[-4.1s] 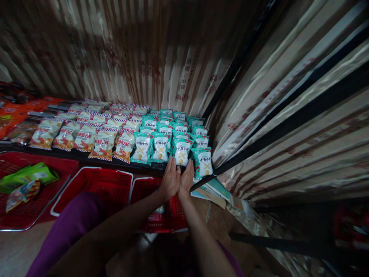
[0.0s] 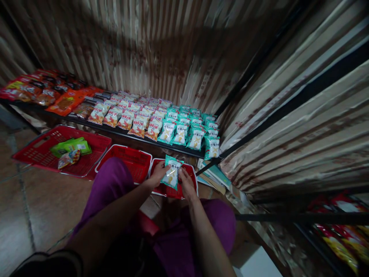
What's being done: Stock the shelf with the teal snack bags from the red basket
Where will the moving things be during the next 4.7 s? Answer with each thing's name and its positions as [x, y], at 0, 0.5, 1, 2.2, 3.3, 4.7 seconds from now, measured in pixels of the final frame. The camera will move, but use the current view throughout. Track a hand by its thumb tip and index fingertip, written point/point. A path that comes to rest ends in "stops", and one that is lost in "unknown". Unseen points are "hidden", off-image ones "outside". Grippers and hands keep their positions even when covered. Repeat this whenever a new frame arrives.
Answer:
teal snack bag: [171, 172] [172, 176] [166, 176] [169, 167] [166, 165] [174, 167]

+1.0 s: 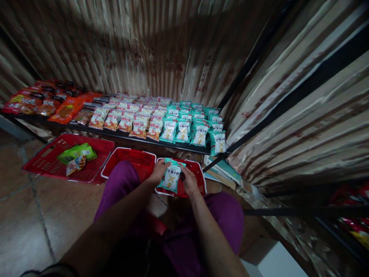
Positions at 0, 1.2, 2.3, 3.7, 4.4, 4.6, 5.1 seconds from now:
teal snack bag: [171, 175] [174, 166] [170, 165] [179, 167] [176, 165] [177, 165] [181, 165]
left hand: [173, 162]/[171, 163] [174, 164]/[172, 164] [172, 163]/[169, 163] [175, 159]/[175, 161] [175, 159]/[172, 160] [176, 160]/[174, 160] [176, 171]/[174, 170]

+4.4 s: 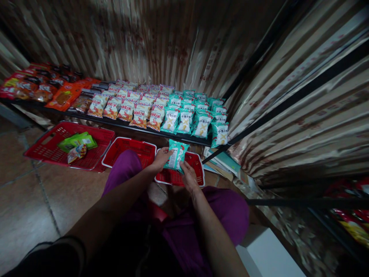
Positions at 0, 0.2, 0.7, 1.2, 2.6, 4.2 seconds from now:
teal snack bag: [176, 155] [177, 156] [182, 156] [181, 156] [179, 164] [181, 159]
left hand: [176, 150]/[173, 150] [176, 150]/[174, 151] [177, 161]/[174, 160] [176, 163]/[174, 162] [179, 156]/[178, 155] [184, 162]/[181, 154]
right hand: [180, 162]/[179, 160] [181, 162]/[180, 159] [185, 160]/[184, 160] [184, 161]/[183, 160] [187, 159]/[187, 158] [187, 159]/[188, 155]

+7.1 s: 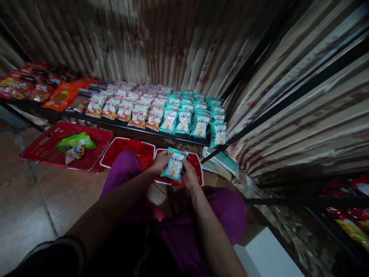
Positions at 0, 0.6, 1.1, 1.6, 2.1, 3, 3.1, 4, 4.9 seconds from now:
teal snack bag: [175, 165] [175, 159] [181, 158] [182, 157] [181, 165] [179, 169] [178, 169] [176, 156] [186, 154]
left hand: [175, 152]/[174, 154] [174, 147]/[172, 149] [177, 152]/[176, 155] [178, 162]/[175, 159] [175, 168]/[175, 162] [181, 158]/[179, 158] [180, 157]/[179, 158] [174, 144]/[172, 147] [186, 157]/[183, 154]
right hand: [183, 159]/[181, 159] [178, 162]/[179, 158] [181, 162]/[182, 158] [184, 161]/[184, 159] [193, 159]/[190, 158] [188, 159]/[188, 161] [187, 159]/[187, 161] [180, 169]/[183, 165] [186, 168]/[190, 163]

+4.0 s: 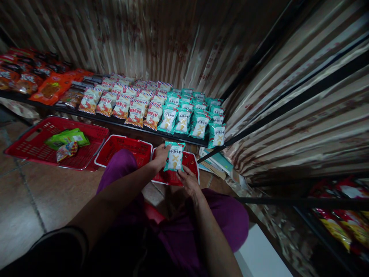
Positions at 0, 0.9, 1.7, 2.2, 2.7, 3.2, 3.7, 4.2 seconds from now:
teal snack bag: [174, 156] [185, 155] [186, 155] [188, 152] [190, 143] [190, 144] [188, 142] [187, 140]
left hand: [172, 144]/[170, 147] [185, 158]/[182, 155] [179, 163]/[181, 153] unknown
right hand: [178, 170]/[181, 166] [184, 170]/[188, 164] [185, 169]/[188, 161] [186, 164]/[191, 156] [189, 155]/[193, 146] [187, 154]/[191, 146] [188, 153]/[192, 147] [186, 150]/[191, 143]

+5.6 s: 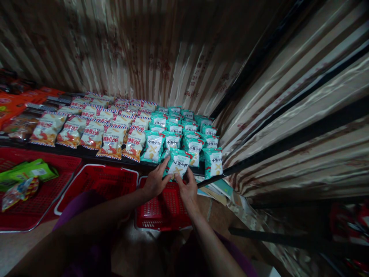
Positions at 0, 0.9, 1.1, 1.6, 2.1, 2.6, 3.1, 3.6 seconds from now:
teal snack bag: [179, 165] [176, 159] stops
left hand: [170, 175]/[168, 156] [169, 171]/[169, 157] [169, 171]/[170, 156] [169, 171]/[175, 160] stops
right hand: [177, 173]/[183, 164] [176, 166]/[182, 157] [176, 166]/[182, 157] [175, 165]/[183, 159] [175, 165]/[184, 157] stops

